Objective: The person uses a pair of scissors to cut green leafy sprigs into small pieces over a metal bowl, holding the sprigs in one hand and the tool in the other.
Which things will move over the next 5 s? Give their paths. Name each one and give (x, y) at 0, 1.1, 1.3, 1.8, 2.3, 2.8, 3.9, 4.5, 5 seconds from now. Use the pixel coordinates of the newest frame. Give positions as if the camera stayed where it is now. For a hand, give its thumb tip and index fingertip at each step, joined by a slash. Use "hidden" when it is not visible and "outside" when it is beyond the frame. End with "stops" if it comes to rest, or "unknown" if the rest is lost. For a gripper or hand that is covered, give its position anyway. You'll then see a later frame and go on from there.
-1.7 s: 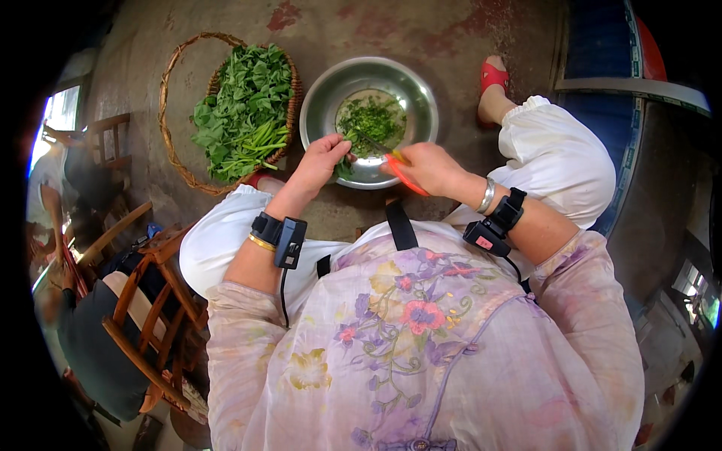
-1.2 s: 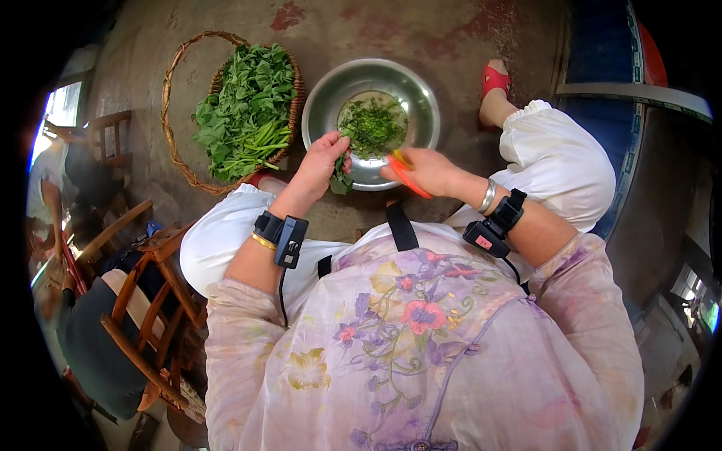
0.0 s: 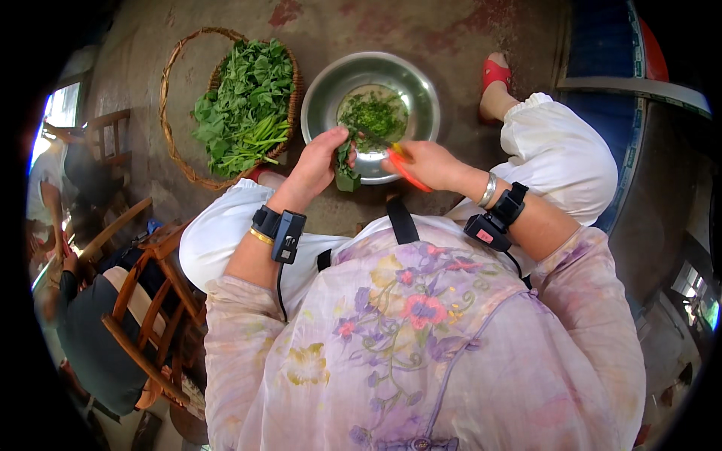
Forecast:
left hand: (348, 135)/(353, 141) (348, 138)/(355, 136) (346, 135)/(346, 120) (350, 138)/(358, 131) (350, 139)/(356, 139) (355, 142)/(362, 142) (351, 142)/(353, 139) (349, 141)/(356, 137) (350, 141)/(352, 132)

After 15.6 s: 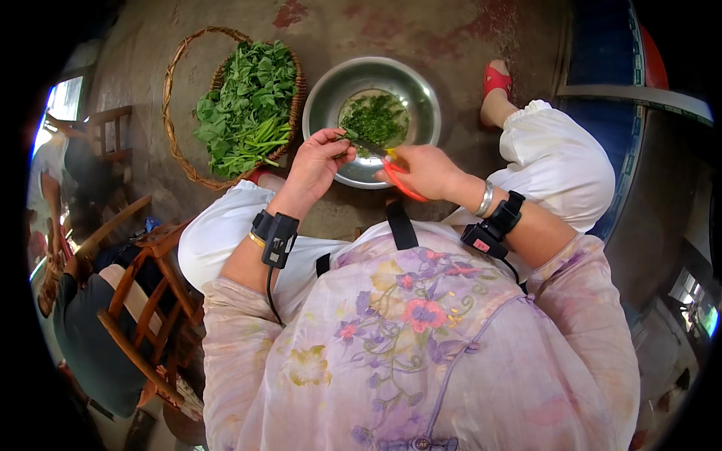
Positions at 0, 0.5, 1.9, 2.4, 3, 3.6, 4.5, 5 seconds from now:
right hand: (379, 178)/(405, 171) (378, 175)/(406, 176) (387, 170)/(404, 157) (381, 176)/(405, 162) (387, 166)/(413, 159) (389, 167)/(408, 160) (387, 169)/(411, 167) (387, 169)/(409, 161)

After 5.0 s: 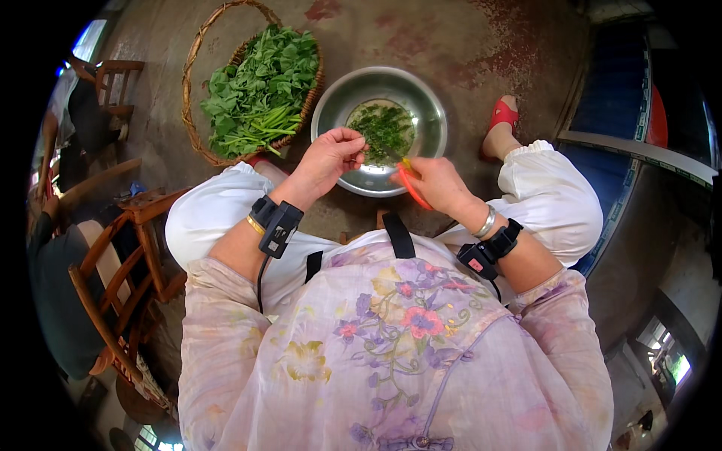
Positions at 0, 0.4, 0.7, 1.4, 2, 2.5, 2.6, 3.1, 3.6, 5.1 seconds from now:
bunch of green leafy sprigs: (364, 148) (364, 145) (365, 145) (361, 141) (363, 141) (362, 138) (362, 137) (359, 134) (351, 142) (364, 147)
left hand: (361, 140)/(362, 140) (358, 140)/(359, 138) (358, 141)/(358, 137) (357, 141)/(354, 133) (356, 145)/(356, 131) (355, 139)/(353, 128) (355, 138)/(352, 126) (352, 136)/(350, 121) (347, 149)/(343, 123) (358, 149)/(355, 135)
right hand: (393, 179)/(414, 175) (390, 181)/(412, 178) (393, 178)/(414, 175) (393, 179)/(417, 177) (393, 184)/(415, 168) (395, 177)/(418, 172) (395, 176)/(417, 169) (397, 176)/(415, 161) (396, 186)/(413, 171) (402, 191)/(424, 175)

